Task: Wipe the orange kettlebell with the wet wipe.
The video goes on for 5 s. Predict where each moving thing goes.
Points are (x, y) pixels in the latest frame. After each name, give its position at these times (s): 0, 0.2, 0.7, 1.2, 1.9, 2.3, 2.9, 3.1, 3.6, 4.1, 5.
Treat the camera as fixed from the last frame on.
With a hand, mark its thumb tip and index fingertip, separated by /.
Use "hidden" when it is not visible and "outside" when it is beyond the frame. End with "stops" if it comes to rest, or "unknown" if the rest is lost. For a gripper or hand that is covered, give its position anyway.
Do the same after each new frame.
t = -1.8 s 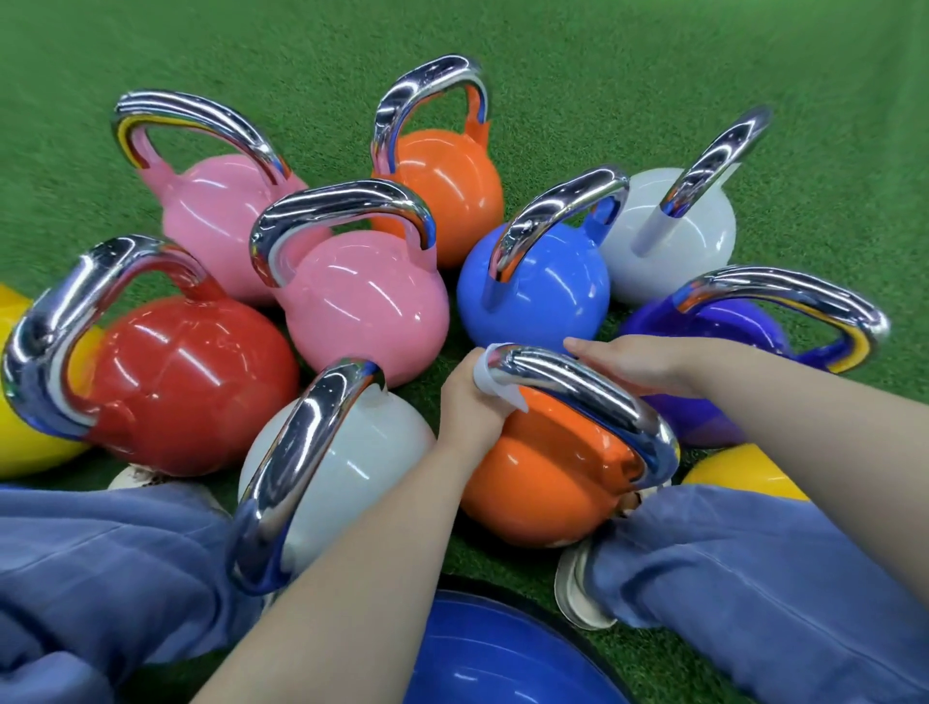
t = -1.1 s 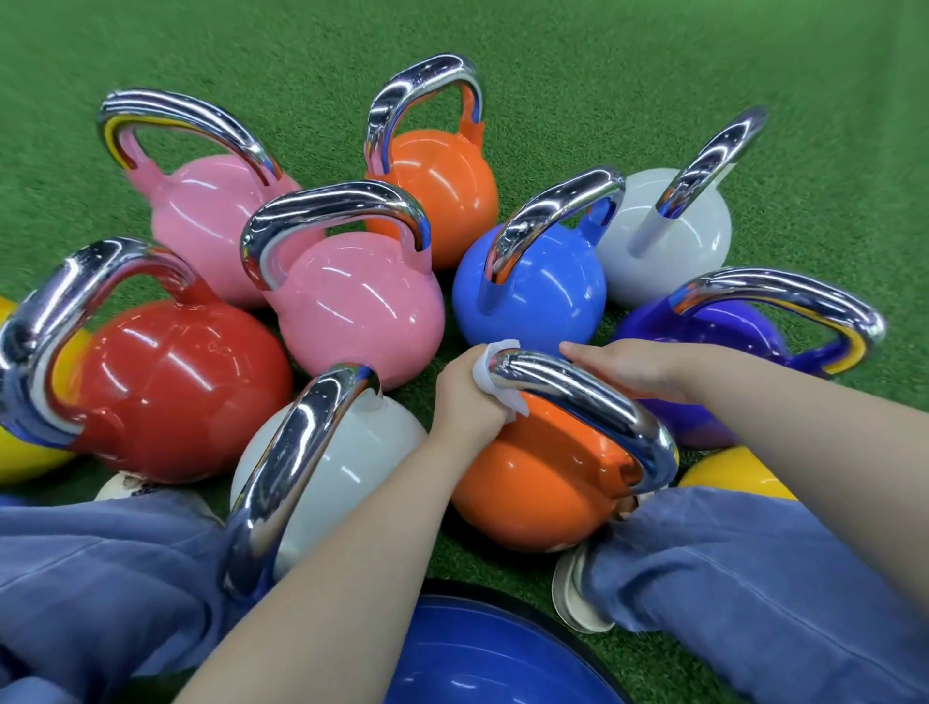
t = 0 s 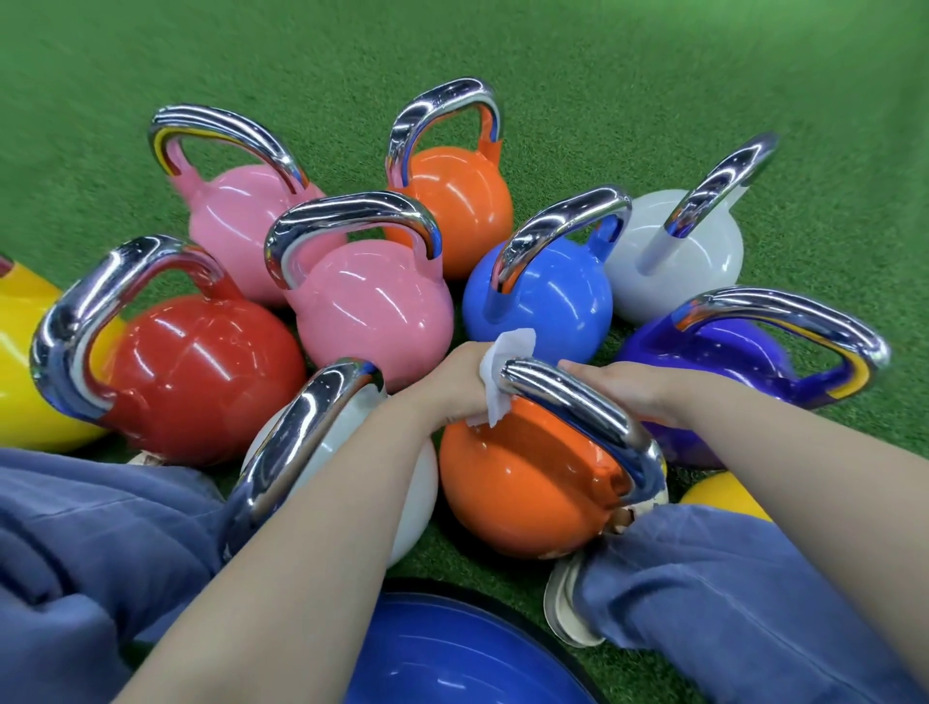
white wet wipe: (502, 367) (544, 375) (580, 390) (518, 387) (523, 391) (524, 391) (524, 391) (562, 404) (580, 411) (597, 418) (604, 425)
left hand: (504, 397)/(513, 387) (517, 390)/(523, 386) (560, 376)/(560, 361) (504, 433)/(499, 341) (468, 374)/(512, 338) (456, 334)/(470, 337) (453, 389)/(467, 388) (461, 434)/(485, 412) (467, 482)/(492, 459) (475, 474)/(506, 430) (502, 470)/(533, 425)
right hand: (552, 360)/(557, 397) (560, 369)/(562, 401) (566, 314)/(552, 342) (557, 382)/(536, 349) (568, 380)/(535, 342) unknown

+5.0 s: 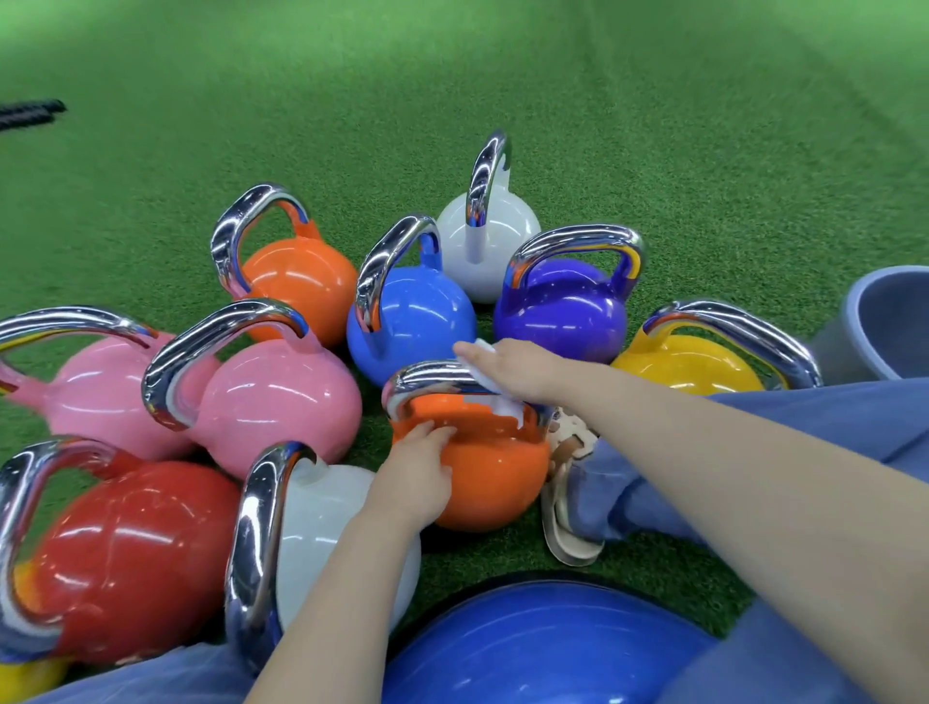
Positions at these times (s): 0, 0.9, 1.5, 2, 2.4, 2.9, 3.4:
white wet wipe: (491, 380) (498, 386) (504, 376) (539, 418) (539, 432) (531, 430) (523, 422)
left hand: (447, 462)/(452, 416) (458, 472)/(459, 417) (463, 478)/(458, 415) (467, 482)/(461, 415) (468, 479)/(460, 414) (510, 478)/(540, 452) (514, 437)/(512, 404)
right hand: (456, 346)/(472, 385) (472, 352)/(490, 386) (488, 336)/(497, 384) (550, 377)/(537, 399) (555, 397)/(542, 424) (559, 402)/(538, 428) (561, 414)/(515, 422)

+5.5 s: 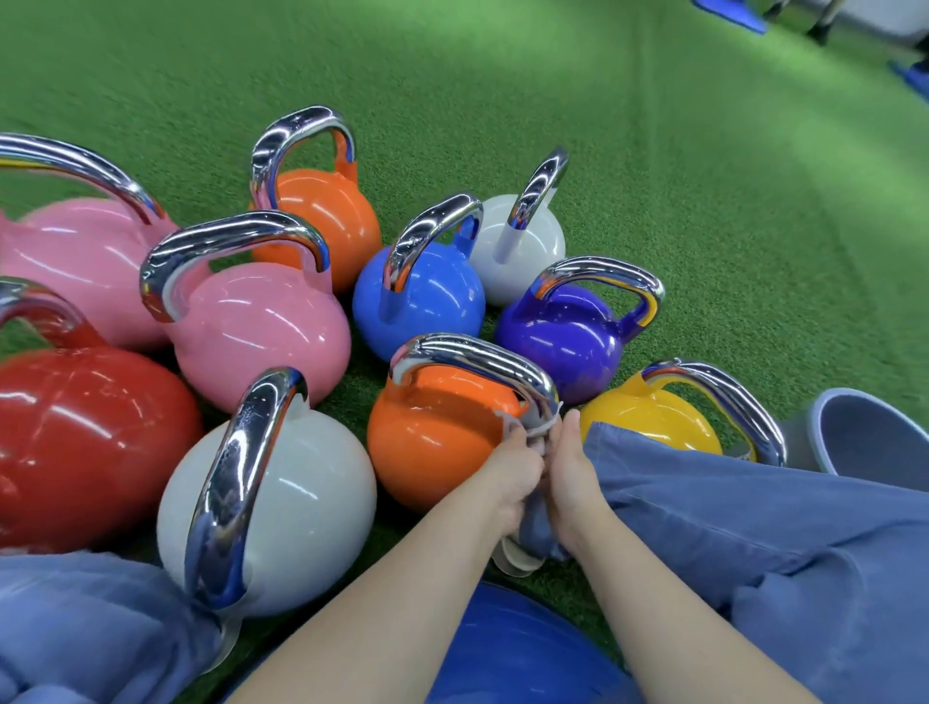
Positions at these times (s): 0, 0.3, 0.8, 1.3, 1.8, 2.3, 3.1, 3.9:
white wet wipe: (531, 424) (538, 396) (467, 365) (494, 358) (404, 359) (494, 376) (409, 392) (487, 359)
left hand: (547, 438)/(545, 436) (532, 438)/(547, 386) (482, 380)/(486, 352) (497, 384)/(518, 374) (374, 371)/(375, 374) (480, 375)/(482, 351) (430, 390)/(412, 367) (467, 350)/(478, 338)
right hand: (565, 410)/(514, 411) (541, 394)/(559, 373) (499, 407)/(491, 362) (505, 371)/(503, 321) (413, 349)/(413, 335) (503, 453)/(469, 432) (497, 440)/(469, 398) (569, 314)/(537, 305)

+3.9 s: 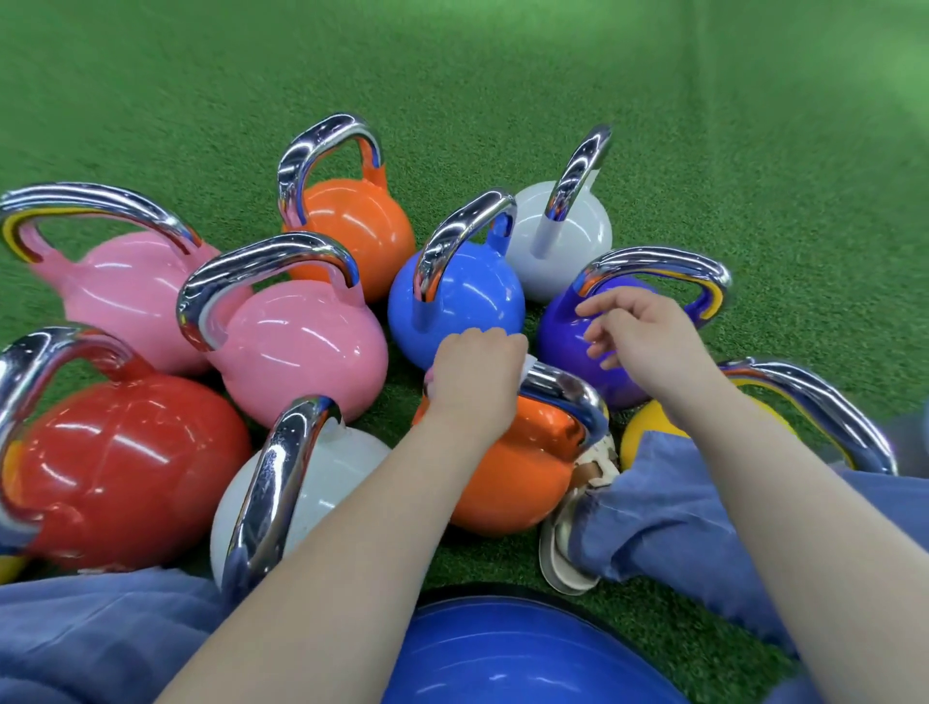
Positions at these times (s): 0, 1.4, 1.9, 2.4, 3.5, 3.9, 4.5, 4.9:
white wet wipe: (523, 372) hidden hidden (476, 379) (578, 402) (565, 406) (573, 440) (552, 463)
left hand: (501, 363)/(513, 350) (480, 451)/(423, 429) (423, 446)/(421, 449) (479, 456)/(413, 428) (475, 451)/(421, 425) stops

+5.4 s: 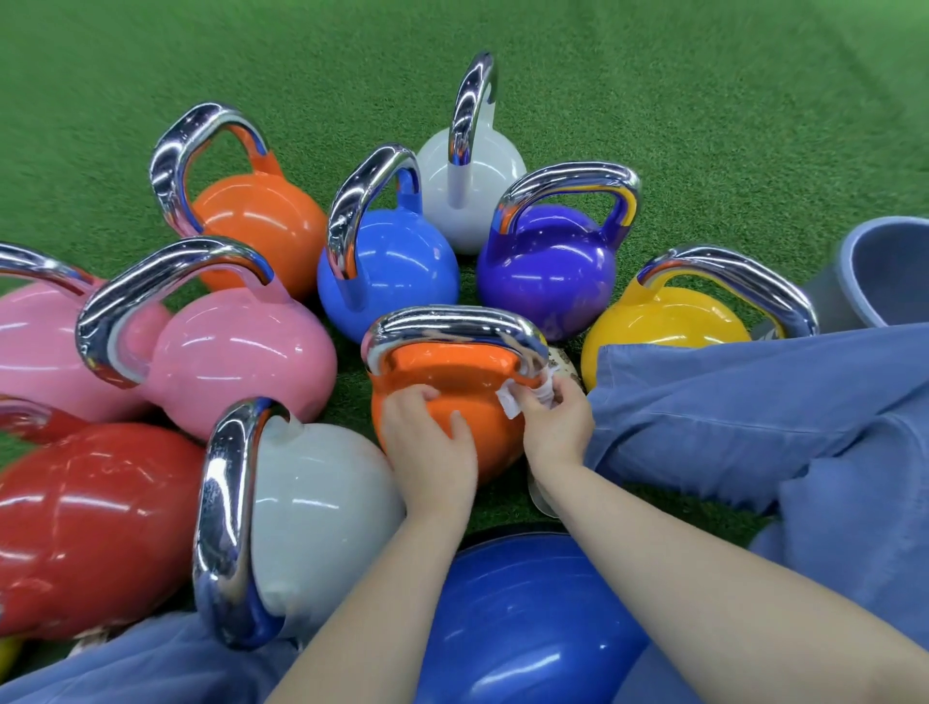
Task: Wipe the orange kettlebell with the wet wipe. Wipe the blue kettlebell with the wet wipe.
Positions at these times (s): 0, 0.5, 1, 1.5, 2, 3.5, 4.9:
white wet wipe: (524, 395) (531, 397) (522, 355) (371, 177) (343, 199) (377, 187) (353, 253)
left hand: (451, 413)/(439, 392) (517, 418)/(523, 376) (495, 344)/(506, 340) (360, 188)/(358, 179) (296, 173)/(283, 173) (390, 207)/(350, 181) (364, 266)/(342, 226)
right hand: (512, 376)/(524, 391) (523, 401)/(504, 371) (494, 359)/(490, 356) (358, 196)/(365, 167) (333, 205)/(356, 191) (421, 243)/(399, 228) (420, 251)/(388, 221)

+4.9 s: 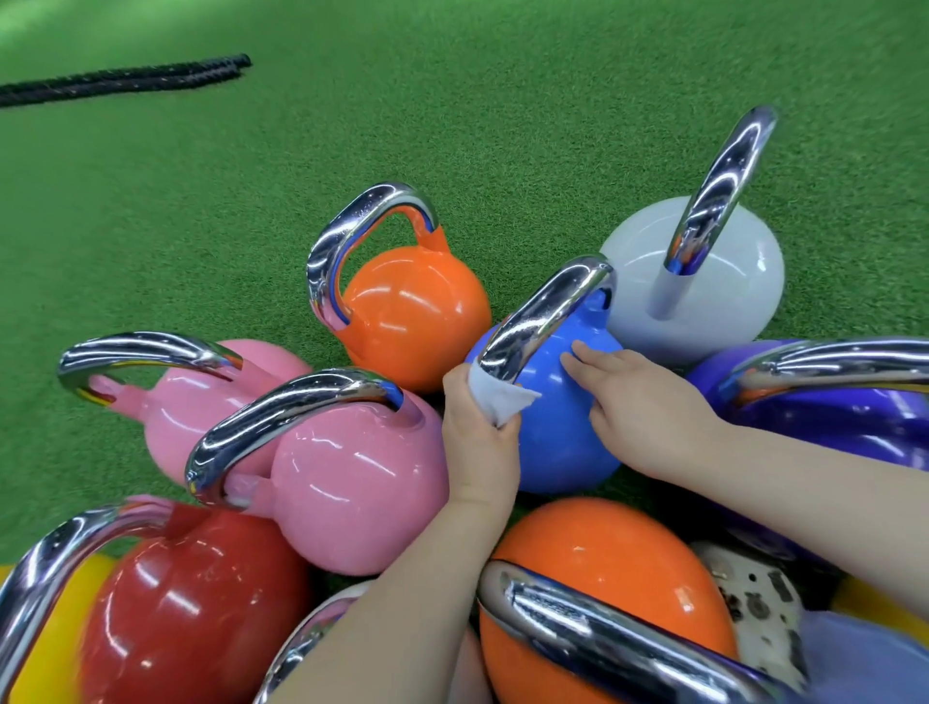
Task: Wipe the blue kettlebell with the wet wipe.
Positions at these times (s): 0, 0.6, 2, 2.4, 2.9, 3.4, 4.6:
white wet wipe: (499, 396) (498, 436) (497, 429) (490, 408) (519, 348) (488, 386) (497, 429)
left hand: (511, 407)/(492, 366) (555, 470)/(494, 426) (507, 444)/(497, 402) (497, 426)/(505, 394) (526, 326)/(517, 352) (472, 365)/(499, 372) (521, 440)/(501, 426)
right hand: (592, 397)/(556, 342) (544, 485)/(489, 470) (492, 444)/(486, 402) (491, 433)/(497, 409) (514, 362)/(511, 379) (524, 391)/(517, 389) (553, 463)/(521, 420)

